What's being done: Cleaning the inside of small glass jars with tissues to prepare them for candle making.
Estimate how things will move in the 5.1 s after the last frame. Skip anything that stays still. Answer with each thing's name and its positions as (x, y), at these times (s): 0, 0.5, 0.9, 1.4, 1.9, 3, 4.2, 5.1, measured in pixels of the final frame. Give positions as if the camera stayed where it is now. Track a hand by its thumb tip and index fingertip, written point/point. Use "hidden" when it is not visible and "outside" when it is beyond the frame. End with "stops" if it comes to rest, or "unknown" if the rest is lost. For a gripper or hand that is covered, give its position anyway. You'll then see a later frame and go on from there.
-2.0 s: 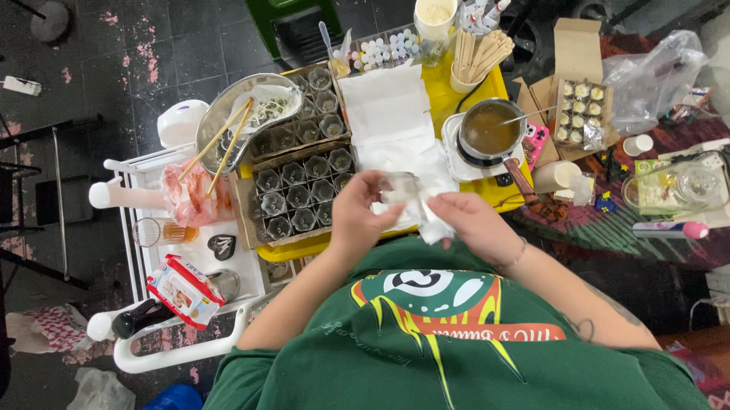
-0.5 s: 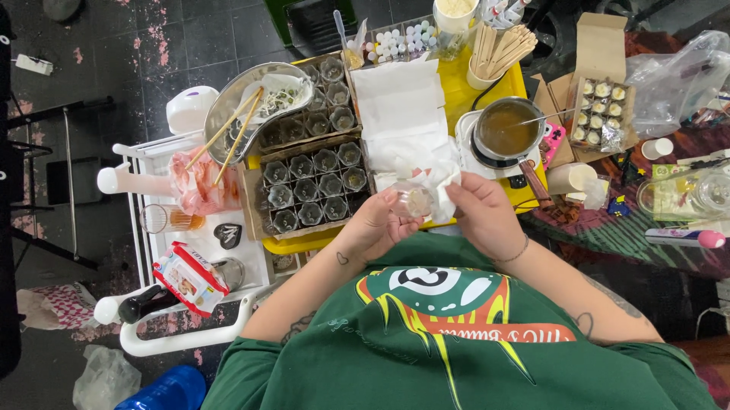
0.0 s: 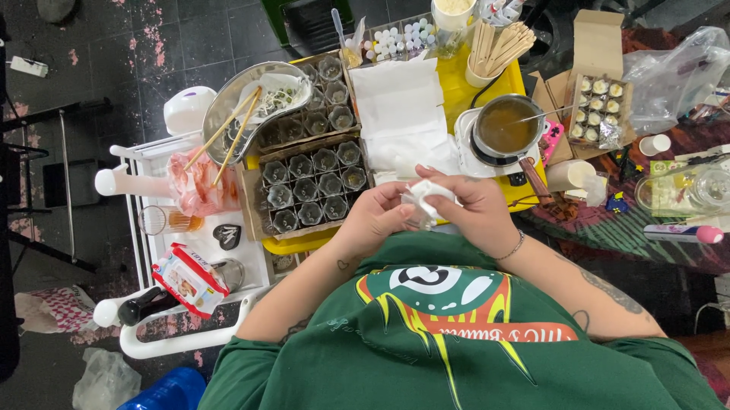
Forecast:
white tissue: (431, 196) (441, 199) (453, 187) (440, 207) (442, 193) (423, 218) (445, 193) (450, 203)
small hexagonal glass jar: (413, 205) (415, 197) (415, 209) (410, 206) (415, 205) (398, 214) (355, 209) (353, 205)
left hand: (409, 207)/(417, 191) (410, 208)/(412, 177) (394, 201)/(418, 187) (389, 194)/(418, 186) (400, 202)/(412, 184) (392, 209)/(402, 196) (370, 217)/(362, 194) (347, 222)/(318, 211)
right hand: (431, 204)/(419, 190) (441, 211)/(432, 186) (456, 186)/(441, 184) (442, 215)/(429, 188) (435, 204)/(426, 181) (419, 237)/(397, 198) (461, 174)/(431, 178) (463, 186)/(440, 187)

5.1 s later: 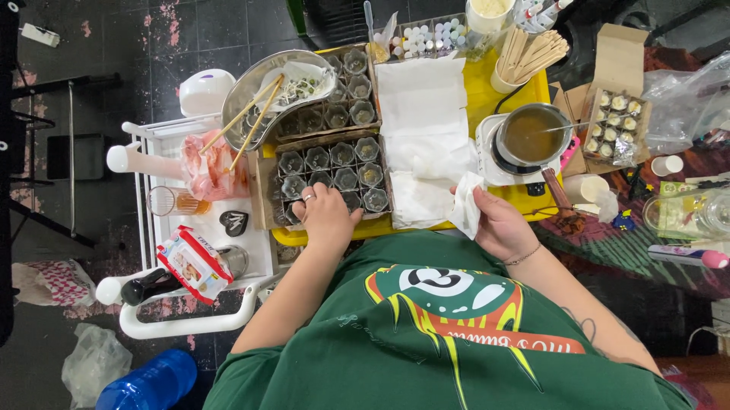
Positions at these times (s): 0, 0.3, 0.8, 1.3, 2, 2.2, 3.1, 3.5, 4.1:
white tissue: (467, 204) (467, 205) (470, 207) (458, 191) (451, 191) (449, 202) (449, 198) (448, 215) (435, 199)
small hexagonal glass jar: hidden hidden (368, 201) (413, 198) (428, 194) (428, 202) (425, 206) (424, 213) (416, 203)
left hand: (360, 216)/(332, 203) (359, 215)/(336, 201) (363, 207)/(355, 197) (394, 190)/(415, 179) (428, 195)/(429, 179) (420, 187)/(438, 191) (416, 194)/(432, 191) (413, 206)/(426, 202) (406, 196)/(421, 191)
right hand: (481, 188)/(457, 187) (480, 190)/(457, 188) (484, 191)/(459, 190) (478, 177)/(467, 175) (454, 207)/(456, 171) (463, 212)/(454, 201) (461, 207)/(448, 189) (459, 203)/(447, 193) (446, 202)/(435, 187)

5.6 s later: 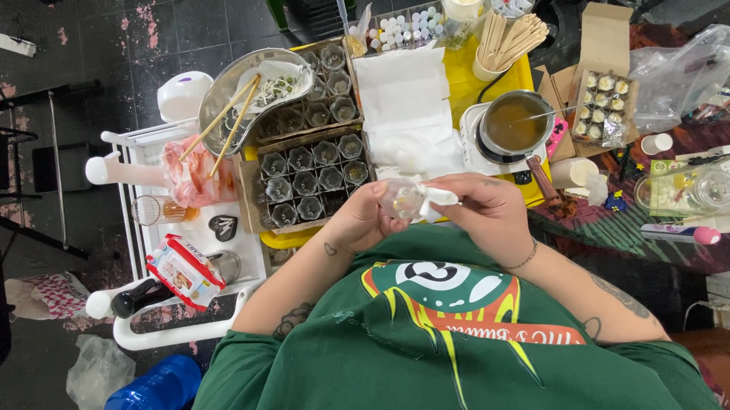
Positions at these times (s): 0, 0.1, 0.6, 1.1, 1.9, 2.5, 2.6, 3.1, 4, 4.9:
white tissue: (435, 200) (437, 200) (438, 200) (424, 204) (451, 194) (451, 203) (452, 202) (448, 201) (445, 198) (469, 184)
small hexagonal glass jar: (403, 199) (404, 197) (415, 192) (405, 209) (337, 205) hidden hidden hidden (340, 203) (340, 203)
small hexagonal glass jar: (330, 178) (330, 178) (330, 178) (330, 178) (330, 178) (345, 182) (348, 183) (361, 186) (422, 186) (415, 197)
left hand: (383, 181)/(413, 188) (385, 180)/(411, 181) (406, 201)/(407, 179) (414, 226)/(412, 193) (352, 204)/(326, 190) (344, 187)/(324, 177) (346, 186)/(325, 174) (351, 190)/(354, 179) (414, 195)/(417, 174) (396, 189)/(424, 185)
right hand: (440, 210)/(431, 189) (441, 207)/(435, 193) (431, 214)/(447, 206) (438, 192)/(452, 198) (482, 178)/(467, 173) (484, 184)/(466, 184) (485, 184)/(467, 184) (479, 185)/(462, 183) (493, 196)/(439, 173) (486, 176)/(493, 167)

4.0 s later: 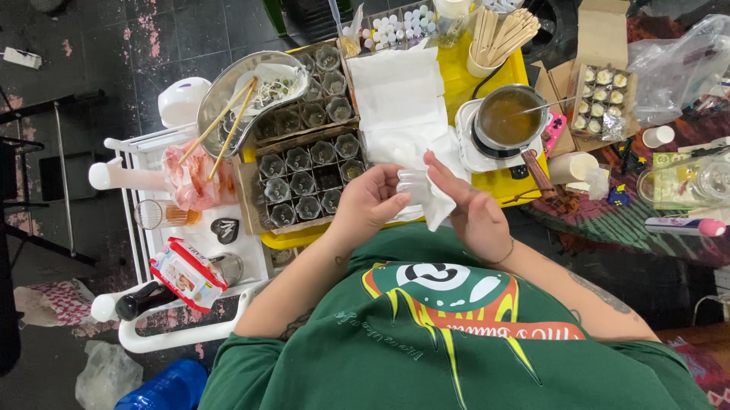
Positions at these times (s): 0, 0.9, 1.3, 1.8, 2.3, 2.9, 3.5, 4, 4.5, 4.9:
white tissue: (435, 199) (460, 184) (434, 205) (447, 217) (434, 217) (438, 202) (424, 207) (430, 208) (450, 202) (450, 206)
small hexagonal glass jar: (413, 187) (406, 199) (408, 199) (411, 206) (406, 211) (409, 215) (407, 214) (404, 212) (329, 186) (323, 185)
left hand: (406, 196)/(409, 176) (387, 190)/(416, 186) (396, 192)/(416, 188) (394, 198)/(411, 196) (395, 199)/(415, 204) (406, 234)/(403, 201) (423, 233)/(412, 195) (414, 229)/(405, 192) (346, 193)/(325, 174) (338, 189)/(316, 177)
right hand: (481, 196)/(429, 174) (476, 177)/(483, 167) (438, 206)/(432, 194) (450, 208)/(444, 197) (432, 216)/(427, 201) (446, 186)/(438, 177) (424, 190)/(409, 195) (423, 185)/(420, 208) (476, 160)/(427, 182) (472, 169)/(428, 187)

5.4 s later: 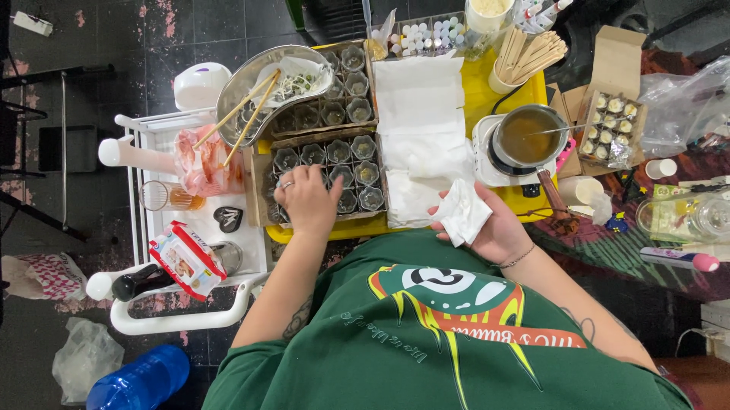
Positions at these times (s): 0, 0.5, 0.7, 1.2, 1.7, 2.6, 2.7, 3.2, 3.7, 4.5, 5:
white tissue: (462, 213) (462, 215) (463, 214) (463, 214) (459, 198) (448, 221) (447, 219) (468, 202) (456, 222) (452, 228) (472, 199)
small hexagonal glass jar: (315, 178) (315, 178) (315, 178) (313, 176) (376, 188) (426, 213) (426, 214) (428, 212) (435, 220) (432, 220) (450, 218)
left hand: (340, 182)/(317, 170) (326, 190)/(294, 176) (327, 191)/(299, 184) (325, 184)/(300, 180) (362, 185)/(378, 176) (413, 200)/(425, 202) (414, 201)/(426, 203) (408, 197)/(434, 202) (420, 215)/(434, 206) (417, 208)/(436, 204) (434, 216)/(446, 204)
right hand: (479, 183)/(441, 192) (476, 186)/(441, 194) (477, 187)/(441, 194) (480, 185)/(443, 193) (478, 177)/(443, 169) (445, 212)/(435, 202) (445, 207)/(435, 200) (473, 191)/(462, 181) (452, 211)/(446, 202) (453, 227)/(448, 211) (481, 181)/(463, 185)

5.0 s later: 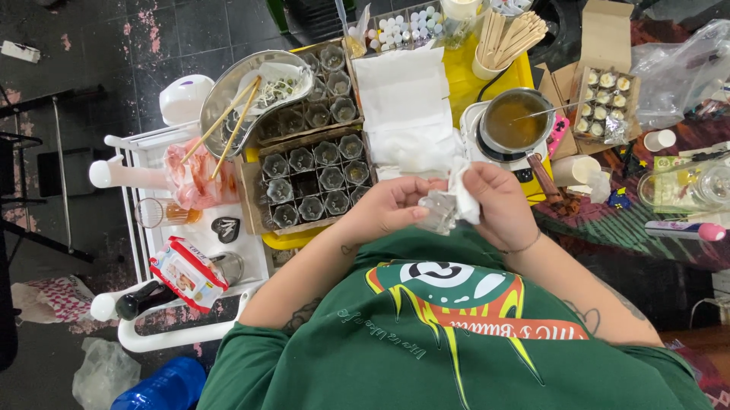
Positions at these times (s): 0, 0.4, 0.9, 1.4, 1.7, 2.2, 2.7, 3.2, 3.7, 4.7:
white tissue: (462, 191) (450, 201) (445, 191) (453, 182) (440, 198) (454, 206) (443, 236) (438, 232) (446, 222) (463, 201)
small hexagonal glass jar: (437, 212) (432, 195) (428, 200) (422, 203) (422, 189) (409, 184) (404, 177) (406, 180) (407, 185) (415, 195)
left hand: (425, 211)/(436, 198) (424, 207)/(429, 180) (433, 223)/(416, 163) (414, 214)/(404, 170) (420, 206)/(417, 176) (421, 200)/(398, 167) (419, 189)/(396, 158) (422, 194)/(400, 162) (420, 199)/(401, 171) (413, 220)/(413, 177)
right hand: (469, 173)/(451, 178) (451, 204)/(438, 168) (444, 180)/(434, 182) (477, 172)/(447, 157) (445, 190)/(431, 174) (463, 187)/(447, 192) (435, 224)/(444, 231) (427, 221)/(439, 219) (443, 221)/(443, 209) (487, 164)/(469, 180)

